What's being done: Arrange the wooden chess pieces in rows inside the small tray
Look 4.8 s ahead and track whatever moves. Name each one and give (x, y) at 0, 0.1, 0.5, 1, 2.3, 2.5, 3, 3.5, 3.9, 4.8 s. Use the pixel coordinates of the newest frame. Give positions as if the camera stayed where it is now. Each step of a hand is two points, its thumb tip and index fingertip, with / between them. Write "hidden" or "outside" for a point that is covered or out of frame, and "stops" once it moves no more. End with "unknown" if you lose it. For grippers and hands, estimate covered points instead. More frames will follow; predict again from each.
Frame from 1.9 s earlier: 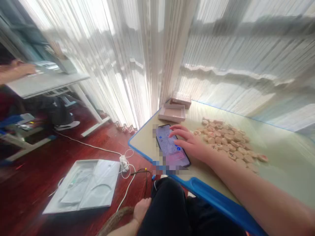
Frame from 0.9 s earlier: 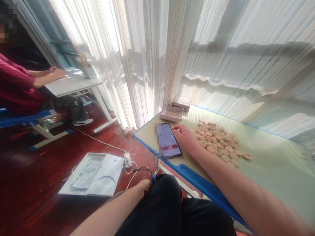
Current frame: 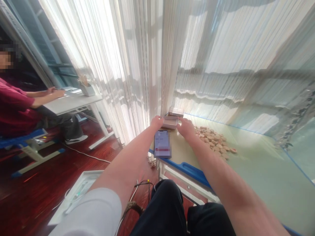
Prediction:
small shallow pale pink tray: (170, 121) (170, 121) (170, 121) (170, 121) (171, 121) (170, 120) (167, 119) (186, 131) (199, 135) (216, 141)
left hand: (163, 119)/(161, 118) (164, 119)/(162, 118) (156, 118)/(158, 118) (154, 117)/(157, 119) (161, 121)/(162, 121) (160, 120)/(160, 120) (159, 120)/(158, 117) (155, 118)/(156, 121) (158, 121)/(158, 122) (175, 119)/(175, 119)
right hand: (179, 123)/(179, 118) (179, 123)/(179, 119) (182, 122)/(181, 118) (180, 121)/(181, 117) (180, 122)/(179, 121) (178, 123)/(180, 120) (176, 122)/(177, 120) (195, 128)/(194, 126) (209, 135)/(206, 134) (233, 141)/(231, 139)

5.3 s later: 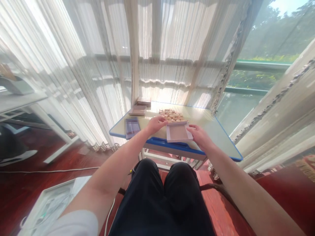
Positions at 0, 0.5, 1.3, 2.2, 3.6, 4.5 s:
left hand: (168, 123)/(166, 122) (168, 128)/(165, 128) (176, 126)/(175, 127) (179, 125)/(179, 126) (181, 115)/(175, 120) (180, 119)/(178, 121)
right hand: (187, 127)/(187, 126) (190, 132)/(187, 130) (185, 124)/(182, 124) stops

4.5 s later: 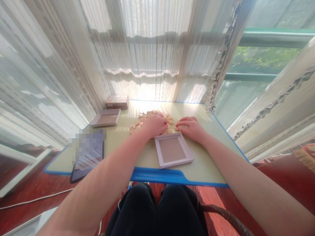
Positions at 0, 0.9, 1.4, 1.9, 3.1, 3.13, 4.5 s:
left hand: (168, 125)/(166, 127) (167, 124)/(167, 124) (152, 106)/(157, 105) (161, 111)/(159, 105) (168, 123)/(169, 117) (169, 123)/(169, 117) (160, 119)/(156, 110)
right hand: (178, 127)/(175, 126) (179, 128)/(181, 129) (182, 125)/(183, 125) (183, 126)/(179, 127) (175, 127)/(170, 124) (175, 128)/(169, 124) (179, 127)/(173, 125)

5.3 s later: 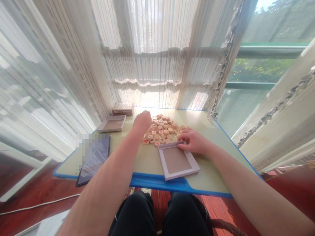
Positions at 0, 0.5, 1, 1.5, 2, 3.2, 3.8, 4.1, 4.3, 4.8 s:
small shallow pale pink tray: (178, 160) (176, 154) stops
left hand: (149, 114)/(150, 117) (156, 130)/(158, 128) (154, 130)/(153, 134) (155, 127)/(161, 124) (157, 125)/(154, 129) (159, 116)/(160, 117) (159, 116)/(158, 119) (157, 117)/(157, 122) (157, 117)/(157, 123) (161, 121)/(162, 118)
right hand: (180, 145)/(179, 143) (179, 140)/(179, 141) (183, 141)/(180, 144) (181, 137)/(177, 138) (181, 137)/(180, 140) (165, 120)/(165, 119) (172, 116)/(173, 119) (166, 117)/(165, 117) (163, 120)/(163, 120) (164, 117)/(162, 118)

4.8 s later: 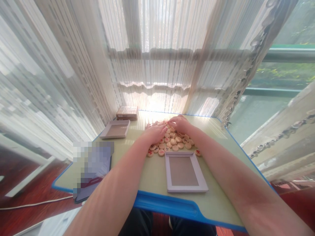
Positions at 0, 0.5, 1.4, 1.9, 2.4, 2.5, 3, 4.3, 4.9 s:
round wooden chess piece with red character: hidden hidden hidden hidden hidden hidden hidden (181, 145) (176, 154)
left hand: (167, 128)/(169, 125) (165, 128)/(167, 127) (162, 127)/(164, 127) (167, 125)/(166, 119) (168, 123)/(167, 122) (168, 122)/(168, 121) (167, 122)/(166, 121) (165, 143)/(165, 143) (165, 147)/(165, 149)
right hand: (170, 123)/(168, 124) (171, 123)/(169, 124) (172, 122)/(173, 122) (170, 121)/(171, 120) (170, 121)/(170, 121) (171, 120)/(169, 119) (170, 122)/(168, 119) (181, 150)/(181, 144) (176, 156)/(174, 152)

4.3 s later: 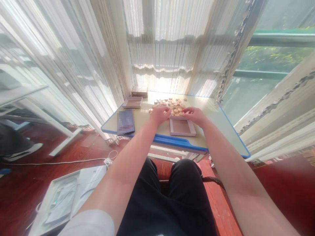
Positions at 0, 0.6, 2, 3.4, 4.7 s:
round wooden chess piece with red character: (183, 112) (178, 119) (175, 119) stops
right hand: (182, 115)/(182, 113) (178, 120)/(177, 118) (175, 120)/(175, 118) (175, 119)/(176, 119) (184, 109)/(184, 109)

